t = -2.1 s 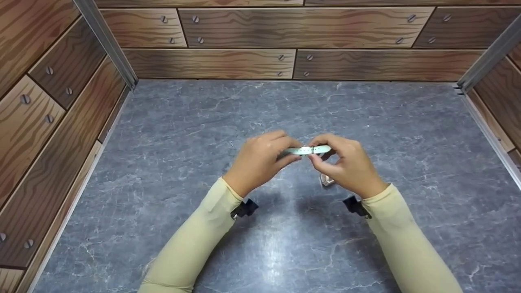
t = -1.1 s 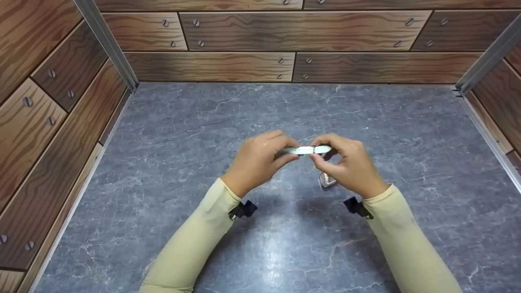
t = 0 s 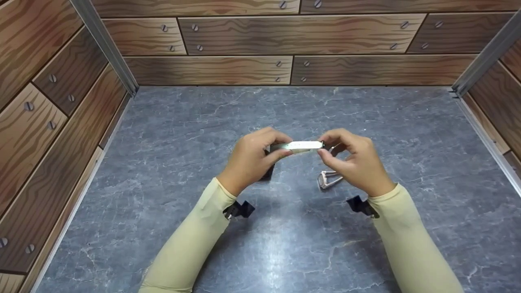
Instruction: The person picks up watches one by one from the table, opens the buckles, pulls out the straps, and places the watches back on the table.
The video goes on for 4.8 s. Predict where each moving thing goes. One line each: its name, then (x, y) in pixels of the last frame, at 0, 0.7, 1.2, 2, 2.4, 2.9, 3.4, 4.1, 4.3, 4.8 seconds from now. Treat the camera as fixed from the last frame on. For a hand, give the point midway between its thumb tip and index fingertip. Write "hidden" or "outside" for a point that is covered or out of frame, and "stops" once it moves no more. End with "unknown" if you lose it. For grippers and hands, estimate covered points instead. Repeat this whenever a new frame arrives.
mint green watch: (295, 146) (282, 147) (270, 153) (286, 156) (289, 157) (282, 155) (290, 160) (289, 163) (291, 161) (298, 154)
left hand: (299, 152) (286, 138) (281, 133) (294, 142) (292, 142) (290, 140) (302, 147) (302, 143) (302, 146) (298, 143)
right hand: (325, 151) (327, 150) (322, 156) (298, 169) (298, 177) (306, 167) (314, 159) (321, 156) stops

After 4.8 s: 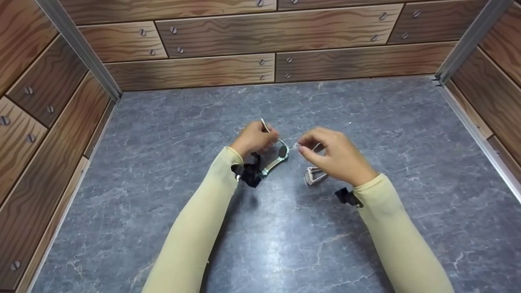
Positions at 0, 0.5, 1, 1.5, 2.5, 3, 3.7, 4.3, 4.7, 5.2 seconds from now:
mint green watch: (282, 151) (285, 144) (270, 145) stops
pale pink watch: (313, 175) (313, 175) (313, 175) (313, 175) (313, 175) (313, 175) (314, 175) (312, 175) (312, 175) (313, 163)
left hand: (283, 140) (281, 139) (275, 135) (274, 124) (259, 131) (259, 133) (259, 136) (262, 139) stops
right hand: (304, 153) (305, 151) (305, 152) (309, 150) (319, 151) (324, 164) (319, 176) (317, 182) (318, 182) (317, 169)

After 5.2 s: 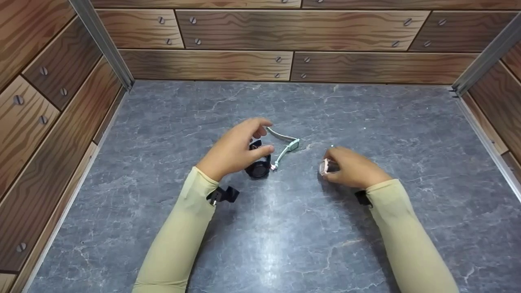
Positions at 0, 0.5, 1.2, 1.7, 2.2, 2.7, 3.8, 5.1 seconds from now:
pale pink watch: (327, 167) (325, 148) (322, 141) (313, 146) (306, 157) (304, 162) (316, 158) (308, 165)
left hand: (281, 141) (284, 143) (293, 151) (299, 156) (307, 163) (311, 166) (304, 163) (315, 170)
right hand: (330, 173) (328, 154) (325, 146) (318, 153) (310, 163) (309, 169) (324, 164) (313, 175)

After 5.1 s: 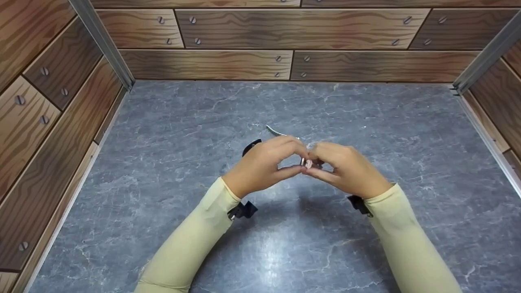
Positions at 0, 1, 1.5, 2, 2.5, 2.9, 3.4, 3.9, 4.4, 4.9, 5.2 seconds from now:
pale pink watch: (308, 164) (307, 169) (303, 162) (302, 163) (302, 162) (302, 161) (303, 158) (303, 153) (307, 156) stops
left hand: (315, 168) (313, 162) (315, 156) (314, 155) (315, 158) (312, 159) (309, 162) (311, 153) (313, 160) (314, 157) (307, 154)
right hand: (312, 173) (312, 165) (313, 160) (313, 162) (312, 162) (313, 162) (313, 160) (311, 157) (310, 164) (313, 160) (313, 161)

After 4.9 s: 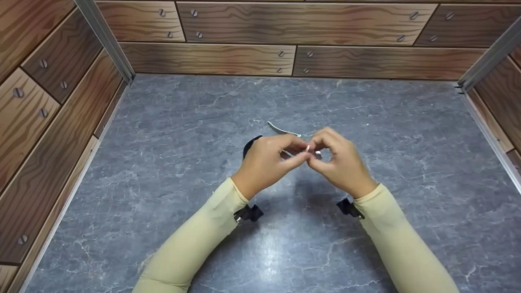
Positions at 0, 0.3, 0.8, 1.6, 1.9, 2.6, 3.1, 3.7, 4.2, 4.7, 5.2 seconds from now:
pale pink watch: (309, 151) (309, 152) (309, 151) (312, 144) (315, 142) (311, 140) (307, 145) (307, 148) (306, 148) (305, 148) (304, 144)
left hand: (316, 155) (309, 151) (309, 150) (313, 144) (311, 149) (302, 148) (303, 150) (302, 150) (303, 152) (304, 153) (300, 148)
right hand: (315, 157) (315, 158) (311, 153) (321, 148) (328, 145) (325, 144) (319, 151) (319, 155) (318, 154) (317, 155) (321, 151)

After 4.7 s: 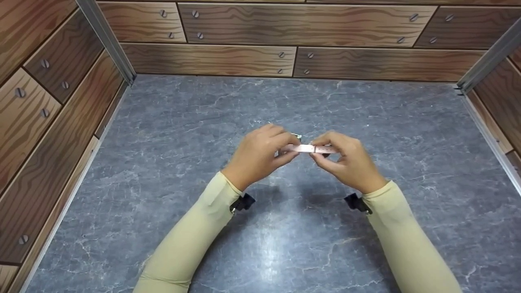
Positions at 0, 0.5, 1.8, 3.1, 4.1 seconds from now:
pale pink watch: (306, 149) (305, 145) (283, 130) (300, 143) (329, 156)
left hand: (305, 153) (301, 149) (288, 137) (303, 151) (332, 160)
right hand: (318, 155) (321, 152) (320, 154) (331, 137) (345, 129)

